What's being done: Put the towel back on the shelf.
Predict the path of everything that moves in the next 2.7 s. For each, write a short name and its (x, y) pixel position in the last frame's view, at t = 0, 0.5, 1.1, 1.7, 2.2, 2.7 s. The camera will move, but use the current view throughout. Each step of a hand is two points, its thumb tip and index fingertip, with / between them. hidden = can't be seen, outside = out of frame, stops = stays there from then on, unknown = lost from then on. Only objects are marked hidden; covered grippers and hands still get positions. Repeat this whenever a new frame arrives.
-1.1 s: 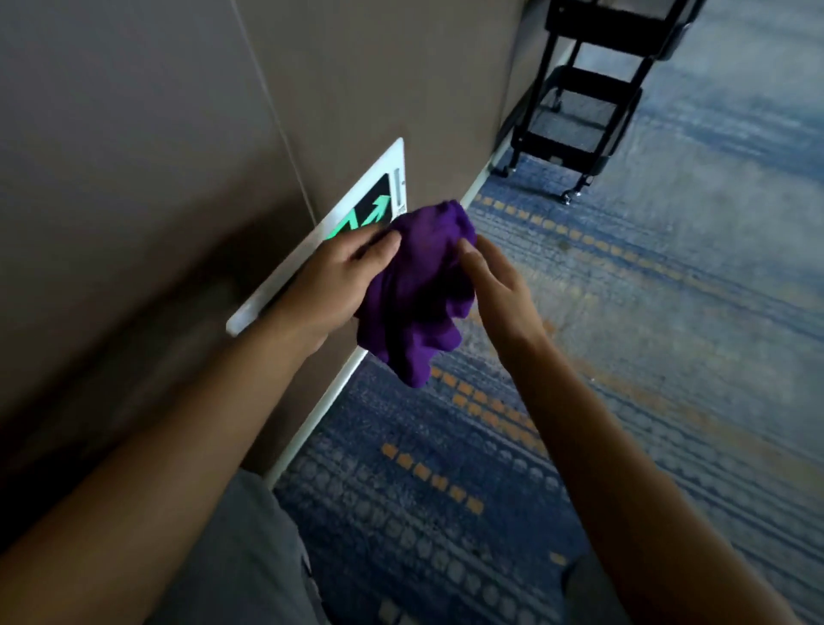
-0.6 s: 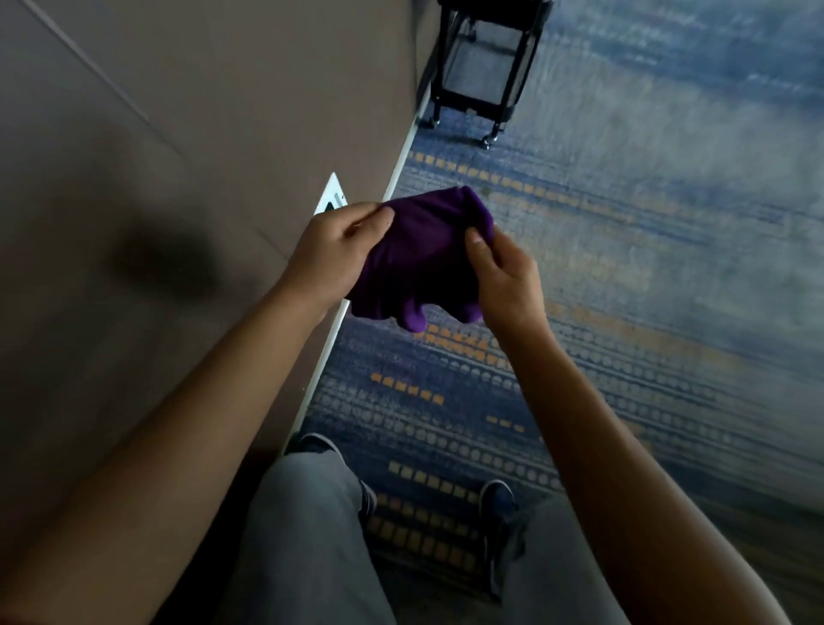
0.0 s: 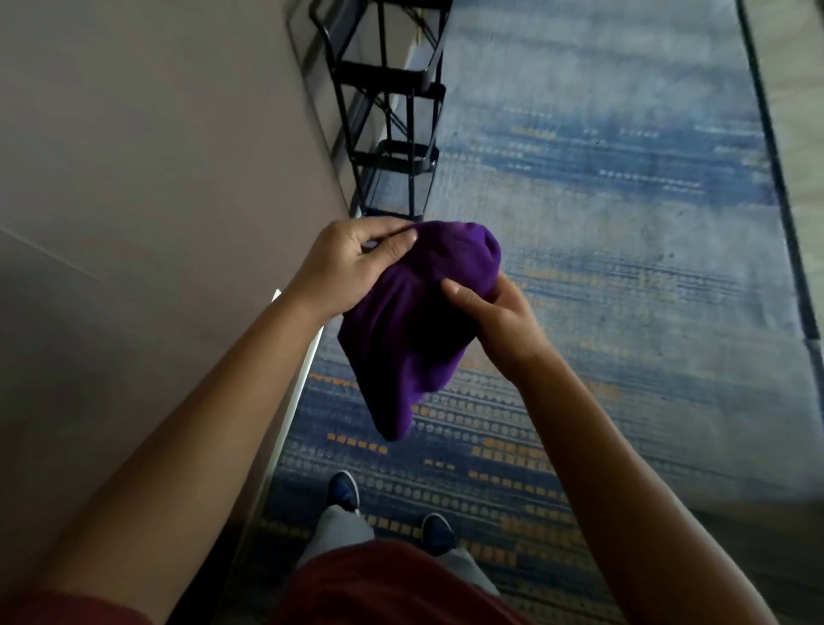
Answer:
purple towel: (415, 316) (453, 175) outside outside outside (401, 21)
left hand: (411, 237)/(421, 227) (446, 101)/(450, 87) outside outside outside (391, 25)/(369, 19)
right hand: (440, 287)/(440, 273) (488, 142)/(482, 108) outside outside outside (408, 10)/(393, 9)

